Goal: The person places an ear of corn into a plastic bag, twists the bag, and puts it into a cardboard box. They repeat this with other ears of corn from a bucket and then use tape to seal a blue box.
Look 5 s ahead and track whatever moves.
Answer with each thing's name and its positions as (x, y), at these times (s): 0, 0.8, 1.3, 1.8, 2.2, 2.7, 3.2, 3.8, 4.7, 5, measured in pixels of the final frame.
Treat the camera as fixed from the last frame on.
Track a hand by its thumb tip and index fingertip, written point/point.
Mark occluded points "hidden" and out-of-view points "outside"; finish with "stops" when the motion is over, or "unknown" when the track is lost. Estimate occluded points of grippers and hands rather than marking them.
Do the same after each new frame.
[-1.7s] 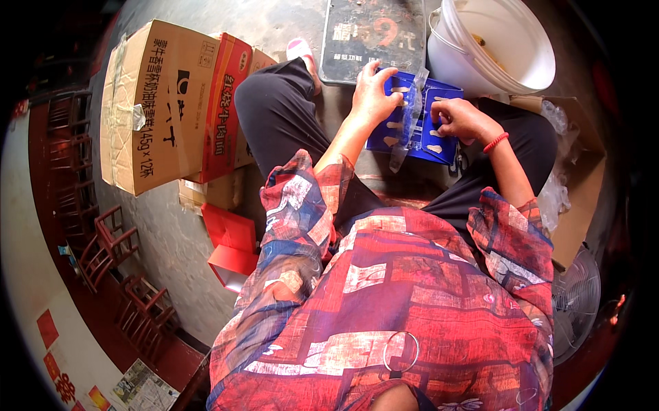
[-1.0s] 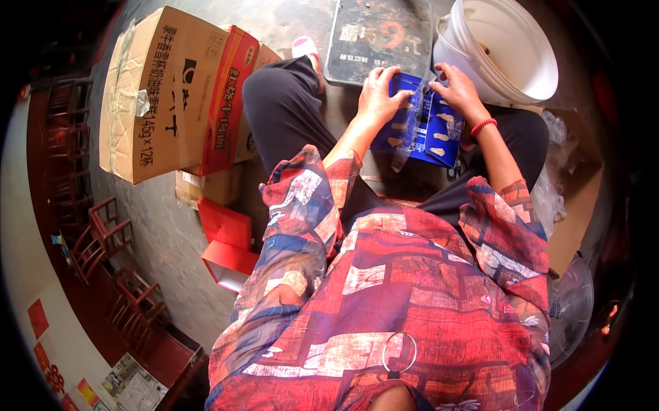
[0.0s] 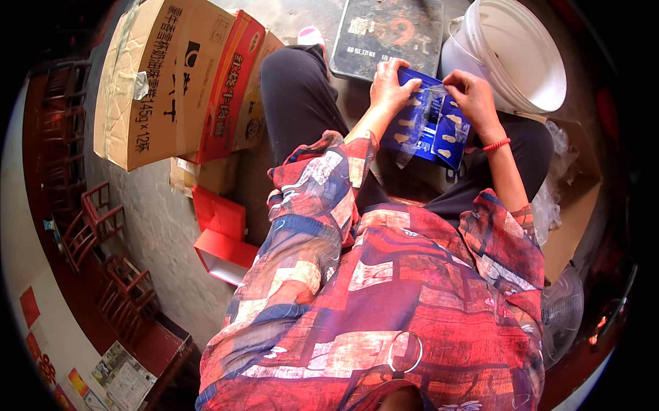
strip of clear tape: (418, 123) (411, 159) (424, 206) (468, 123) (462, 126) (437, 101) (428, 108) (434, 114) stops
left hand: (419, 83)/(404, 66) (417, 82)/(404, 66) (416, 81)/(413, 65) (429, 69)/(435, 97) (442, 80)/(451, 103) (418, 91)/(419, 94) (411, 99)/(405, 99) (409, 104)/(403, 103) stops
right hand: (447, 86)/(448, 83) (417, 194)/(422, 196) (469, 207)/(469, 202) (514, 128)/(506, 127) (510, 118)/(500, 118) (485, 104)/(482, 106) (463, 115)/(462, 116) (469, 125)/(468, 127) (462, 128)/(460, 129) (460, 128)/(461, 131)

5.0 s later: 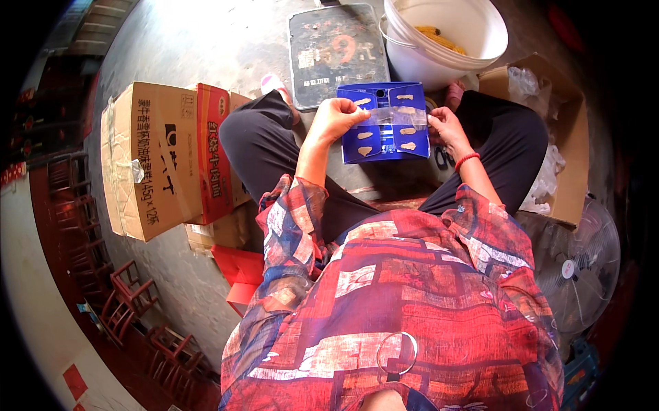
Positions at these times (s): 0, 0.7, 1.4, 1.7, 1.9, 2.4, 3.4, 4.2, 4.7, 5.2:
strip of clear tape: (392, 117) (385, 115) (381, 116) (377, 116) (371, 118) stops
left hand: (368, 114)/(361, 117) (365, 115)/(355, 118) (365, 114)/(354, 114) (357, 117)/(354, 113) (344, 122)/(342, 113) (335, 121)/(334, 112) (347, 131)/(342, 128) (358, 132)/(355, 127) (351, 126)/(348, 126) (340, 118)/(338, 121)
right hand: (426, 115)/(428, 118) (402, 111)/(424, 83) unknown

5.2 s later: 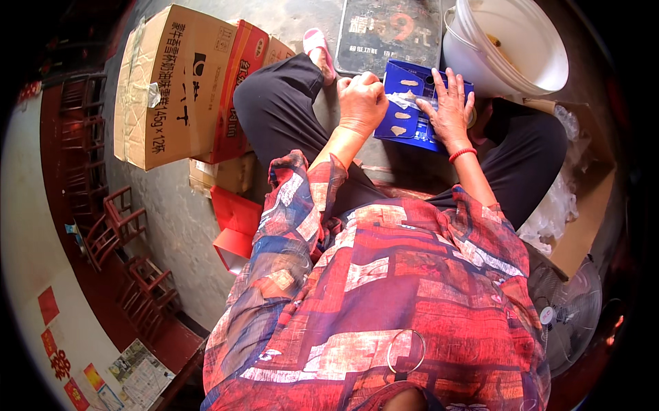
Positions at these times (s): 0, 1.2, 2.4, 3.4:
strip of clear tape: (408, 101) (426, 107) (424, 103) (420, 99)
left hand: (382, 92)/(379, 94) (422, 111)/(415, 112) (419, 109)/(418, 112) (411, 102)/(414, 91)

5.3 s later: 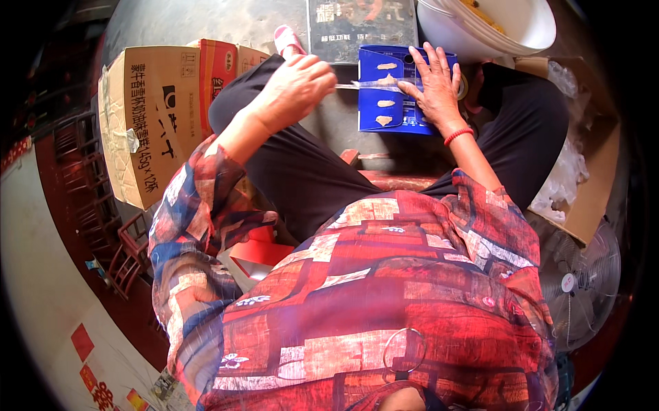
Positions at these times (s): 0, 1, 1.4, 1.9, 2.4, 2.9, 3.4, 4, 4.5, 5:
blue cardboard box: (405, 89) hidden hidden hidden hidden (407, 89) (408, 89) (411, 89) (400, 89) (380, 93)
strip of clear tape: (379, 85) (374, 89) (378, 87) (378, 86) (380, 87) (384, 86) (396, 86) stops
left hand: (330, 87)/(325, 83) (366, 78)/(357, 79) (355, 87)/(352, 84) (340, 82)/(339, 82) (340, 86)/(342, 84) (360, 88)/(360, 83) (364, 84)/(359, 78) (359, 57)/(363, 63) (350, 57)/(366, 63) (329, 63)/(333, 69)

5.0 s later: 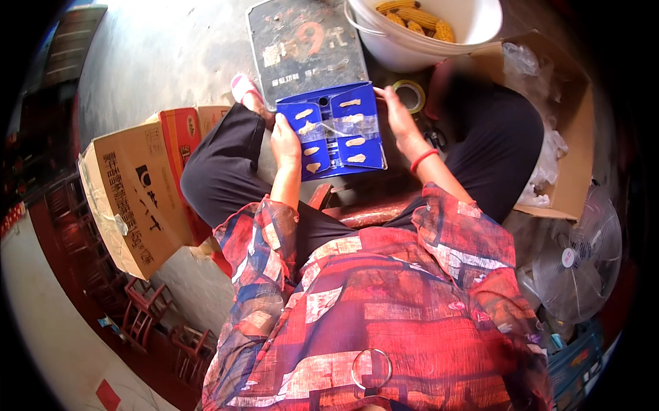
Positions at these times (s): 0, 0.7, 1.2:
yellowish tape roll: (408, 97) (414, 99) (412, 81)
left hand: (277, 114)/(285, 115) (285, 118)/(293, 118) (304, 110)/(273, 101)
right hand: (387, 87)/(369, 90) (411, 127)/(401, 116) (403, 74)/(408, 49)

